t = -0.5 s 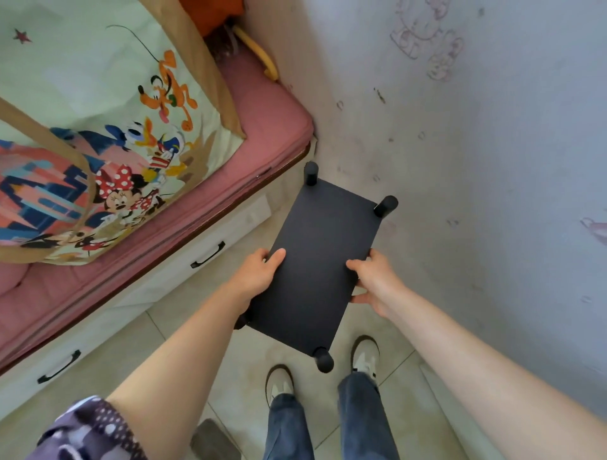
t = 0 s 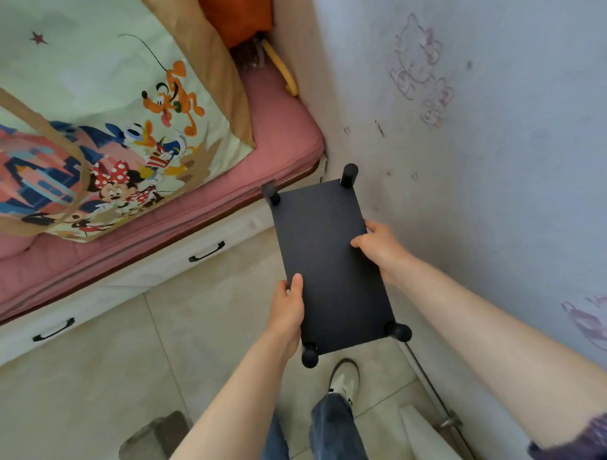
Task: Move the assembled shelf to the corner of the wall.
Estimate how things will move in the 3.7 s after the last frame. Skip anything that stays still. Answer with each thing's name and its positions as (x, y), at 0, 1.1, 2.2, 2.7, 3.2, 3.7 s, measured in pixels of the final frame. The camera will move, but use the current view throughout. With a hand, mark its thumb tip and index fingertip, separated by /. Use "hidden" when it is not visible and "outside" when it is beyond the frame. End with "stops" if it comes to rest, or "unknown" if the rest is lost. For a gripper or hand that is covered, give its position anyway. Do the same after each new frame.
black tiered shelf: (330, 266) (343, 248) (337, 223) (341, 207) (331, 209) (333, 209)
left hand: (296, 276)/(304, 284) (290, 206)/(275, 187) (273, 182)/(280, 165) (283, 162)/(291, 147) (282, 160)/(282, 152) (266, 185)/(262, 166)
right hand: (353, 243)/(347, 225) (386, 273)/(376, 266) (377, 296)/(409, 258) (374, 279)/(410, 249) (365, 280)/(403, 252) (362, 276)/(363, 267)

